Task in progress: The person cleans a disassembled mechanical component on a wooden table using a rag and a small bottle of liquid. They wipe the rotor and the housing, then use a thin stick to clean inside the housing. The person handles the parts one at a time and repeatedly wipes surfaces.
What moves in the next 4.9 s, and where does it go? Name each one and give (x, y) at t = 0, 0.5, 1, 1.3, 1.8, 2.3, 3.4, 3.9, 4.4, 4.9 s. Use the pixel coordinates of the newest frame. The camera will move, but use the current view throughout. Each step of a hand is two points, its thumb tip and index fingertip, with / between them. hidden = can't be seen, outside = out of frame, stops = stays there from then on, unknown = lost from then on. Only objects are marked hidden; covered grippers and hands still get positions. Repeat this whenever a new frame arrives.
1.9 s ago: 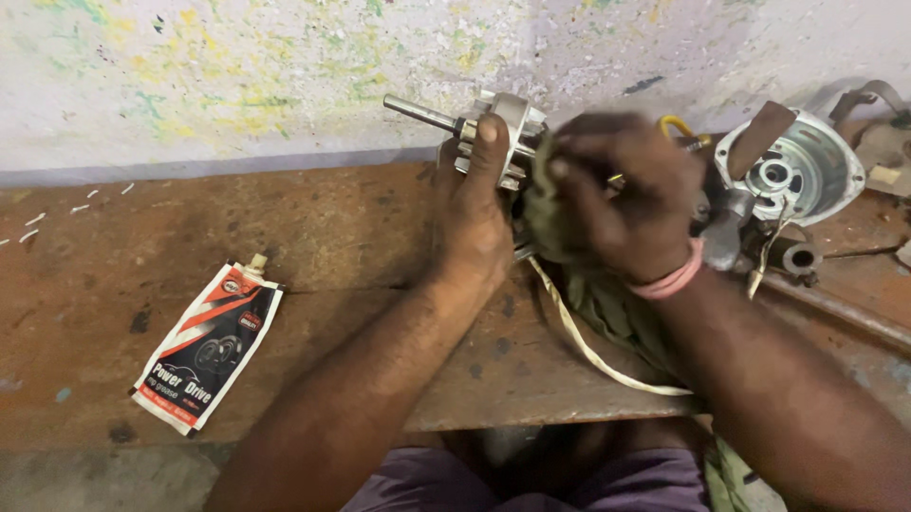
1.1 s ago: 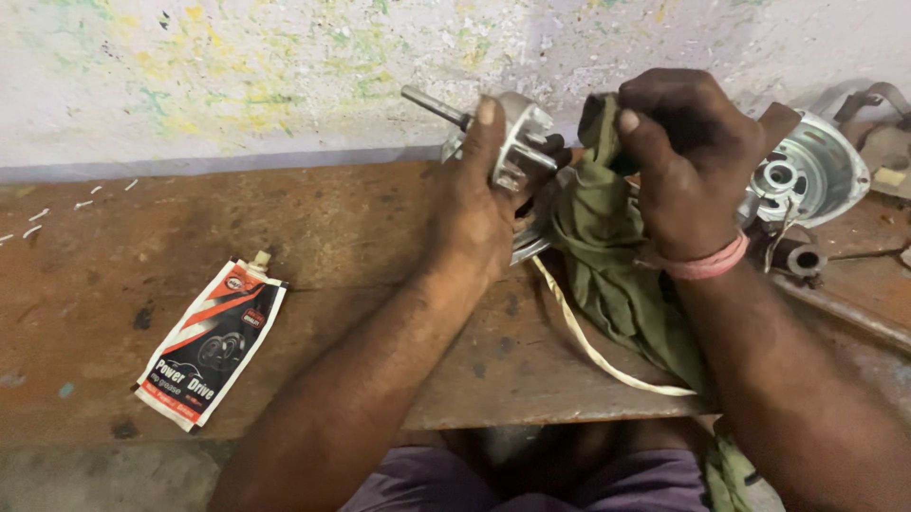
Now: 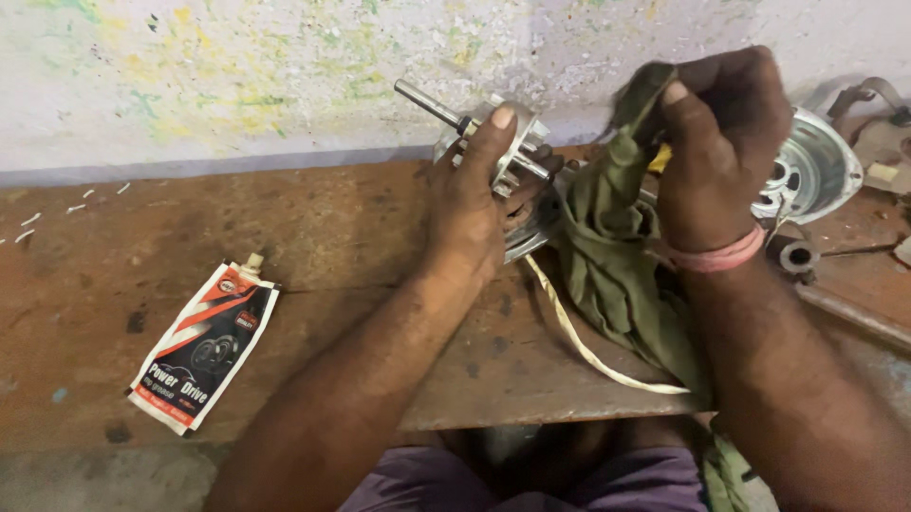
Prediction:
silver motor rotor with shaft: (505, 146) (509, 150) (505, 153) (504, 150) (496, 150) (492, 148) (497, 153) (498, 158) (485, 157) (503, 135)
olive green rag: (619, 263) (608, 283) (613, 285) (617, 261) (609, 303) (612, 268) (600, 313) (602, 310) (610, 312) (609, 325)
left hand: (501, 117)/(521, 120) (494, 125)/(521, 121) (479, 115)/(519, 121) (475, 115)/(524, 119) (465, 109)/(499, 115) (473, 123)/(503, 116) (497, 135)/(488, 106) (478, 139)/(509, 128) (454, 142)/(502, 114) (477, 128)/(496, 111)
right hand: (670, 88)/(687, 92) (556, 156)/(560, 143) (556, 178)/(554, 176) (622, 105)/(630, 99) (547, 169)/(553, 153) (632, 114)/(651, 90) (530, 186)/(545, 186) (536, 210)/(555, 209) (569, 171)/(587, 165) (534, 184)/(532, 173)

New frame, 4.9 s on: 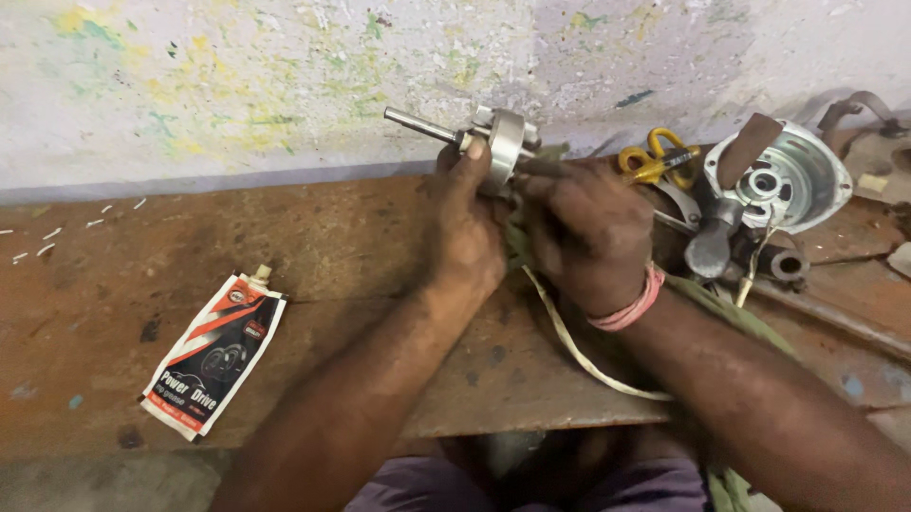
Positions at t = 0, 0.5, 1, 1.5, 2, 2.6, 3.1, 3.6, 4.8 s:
silver motor rotor with shaft: (501, 151) (510, 166) (513, 168) (487, 162) (484, 161) (485, 166) (474, 160) (478, 164) (554, 153)
olive green rag: (605, 334) (590, 317) (592, 318) (598, 284) (610, 326) (633, 283) (590, 313) (607, 331) (610, 291)
left hand: (475, 145)/(495, 128) (518, 167)/(512, 154) (525, 167)/(515, 153) (487, 163)/(478, 129) (480, 150)/(473, 129) (483, 158)/(471, 134) (469, 148)/(472, 123) (481, 164)/(473, 133) (391, 113)/(536, 113)
right hand: (530, 198)/(528, 187) (545, 205)/(556, 204) (533, 219)/(541, 193) (575, 165)/(593, 150) (511, 198)/(525, 184) (513, 210)/(512, 202) (553, 193)/(557, 187) (525, 206)/(521, 195) (608, 143)/(612, 151)

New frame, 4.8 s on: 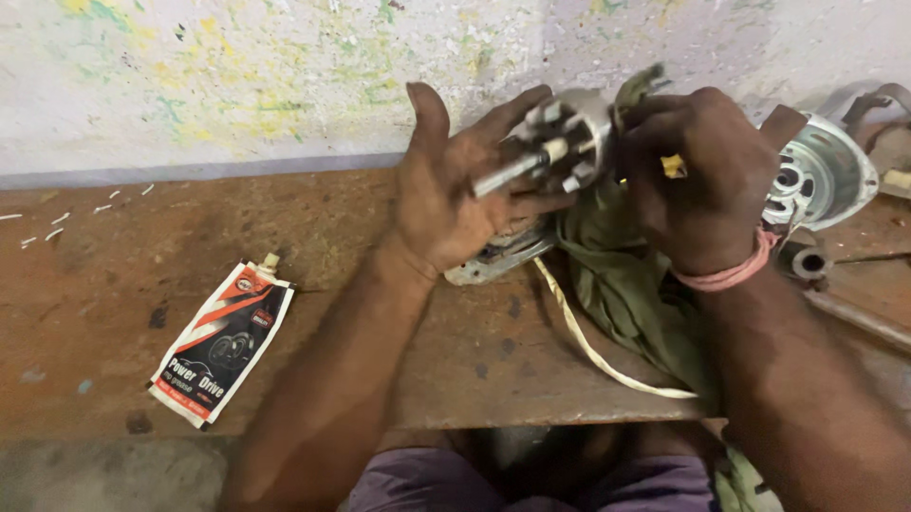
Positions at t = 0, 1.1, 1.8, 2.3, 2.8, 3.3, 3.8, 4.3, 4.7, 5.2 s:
silver motor rotor with shaft: (572, 141) (511, 157) (537, 163) (519, 160) (534, 164) (533, 168) (535, 169) (531, 170) (534, 171) (525, 169)
olive green rag: (626, 284) (603, 306) (615, 288) (601, 306) (620, 265) (618, 296) (615, 300) (624, 288) (624, 297) (628, 280)
left hand: (406, 98)/(554, 100) (530, 150)/(504, 103) (526, 161)/(521, 98) (518, 148)/(507, 100) (550, 164)/(522, 105) (584, 185)/(537, 107) (578, 179)/(532, 117) (574, 181)/(532, 114) (575, 177)/(538, 120) (558, 166)/(526, 122)
right hand: (629, 131)/(633, 139) (543, 179)/(569, 154) (593, 137)/(575, 125) (563, 169)/(578, 103) (641, 88)/(612, 98) (590, 159)/(601, 149) (588, 132)/(607, 140) (596, 153)/(594, 139) (583, 152)/(594, 150) (626, 103)/(630, 121)

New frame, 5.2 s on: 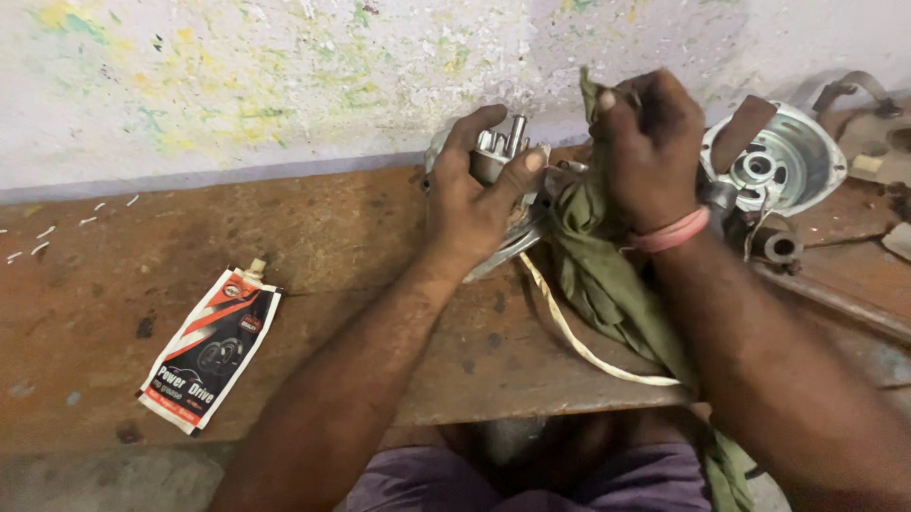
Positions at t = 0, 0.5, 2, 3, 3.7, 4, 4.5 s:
silver motor rotor with shaft: (505, 165) (509, 166) (513, 174) (511, 179) (504, 180) (512, 151) (586, 131)
olive green rag: (605, 270) (605, 285) (597, 292) (599, 290) (621, 281) stops
left hand: (536, 161)/(504, 119) (544, 161)/(509, 110) (518, 142)/(516, 119) (497, 140)/(508, 115) (493, 133)/(506, 108) (490, 138)/(497, 103) (476, 99)/(473, 76)
right hand: (601, 97)/(606, 114) (559, 152)/(560, 152) (557, 146)/(572, 158) (549, 155)/(542, 153) (713, 57)/(763, 22) (520, 178)/(527, 146) (624, 111)/(586, 135)

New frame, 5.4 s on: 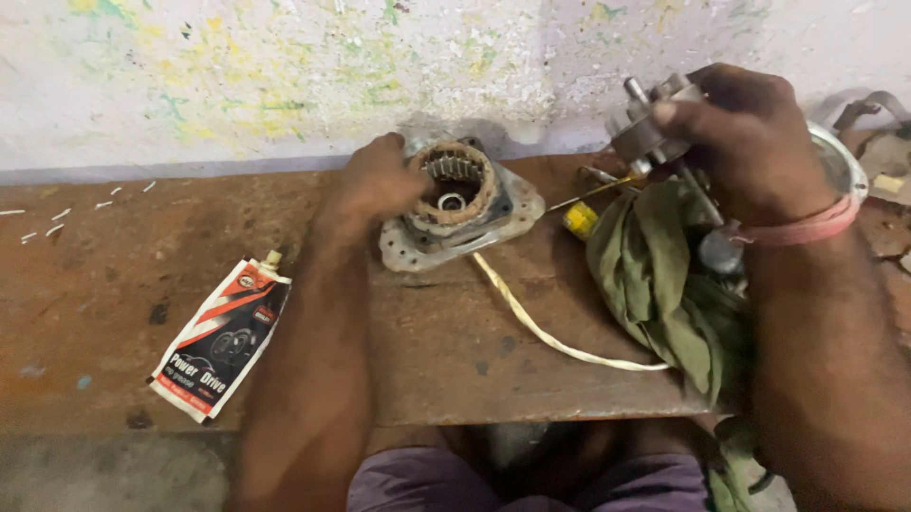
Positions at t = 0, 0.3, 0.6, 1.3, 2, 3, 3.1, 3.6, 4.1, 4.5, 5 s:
silver motor rotor with shaft: (656, 127) (615, 145) (576, 157) (577, 166) (855, 141) (863, 168) stops
olive green rag: (658, 282) (658, 282) (658, 282) (658, 282) (658, 282) (658, 282) (697, 305) (867, 196) (622, 320) (587, 309) (598, 350)
left hand: (424, 180)/(403, 153) (417, 188)/(388, 137) (435, 179)/(388, 129) (441, 166)/(394, 138) (438, 166)/(390, 143) (445, 168)/(395, 134) (436, 159)/(393, 117) (565, 159)/(551, 106) (612, 200)/(625, 178) (603, 185)/(622, 191) (610, 212)/(593, 149)
right hand: (665, 112)/(667, 111) (582, 177)/(607, 117) (564, 187)/(570, 129) (555, 200)/(568, 142) (799, 152)/(873, 111) (671, 243)/(664, 164) (642, 277)/(617, 201) (880, 94)/(891, 53) (694, 178)/(679, 158) (612, 240)/(618, 216) (902, 162)/outside

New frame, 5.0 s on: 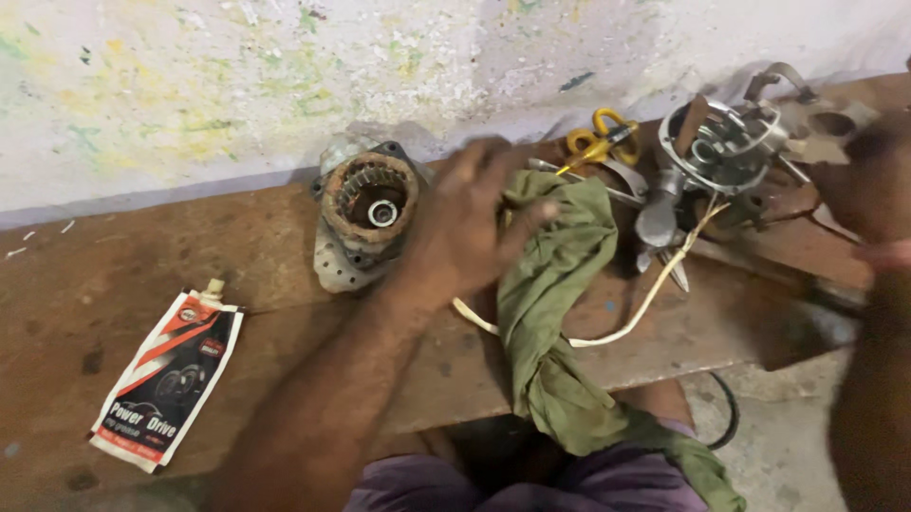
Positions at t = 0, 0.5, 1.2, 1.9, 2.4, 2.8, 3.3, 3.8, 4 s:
motor stator housing with white cord: (374, 210) (378, 212) (378, 212) (418, 213) stops
piece of sandpaper: hidden hidden (517, 165) (509, 191) (478, 210) (481, 225) (481, 213) (485, 221) (482, 222)
left hand: (543, 205)/(520, 147) (360, 173)/(334, 131) (372, 175)/(336, 130) (416, 173)/(358, 133) (447, 174)/(407, 131) (448, 171)/(403, 130) (445, 166)/(394, 132) (446, 170)/(403, 140) (448, 168)/(402, 138)
right hand: (791, 131)/(829, 123) (812, 110)/(798, 106) (516, 148)/(510, 145) (497, 172)/(509, 162) (471, 184)/(491, 186) (476, 183)/(497, 183) (475, 182)/(496, 181) (468, 176)/(487, 172) (465, 176)/(486, 173)

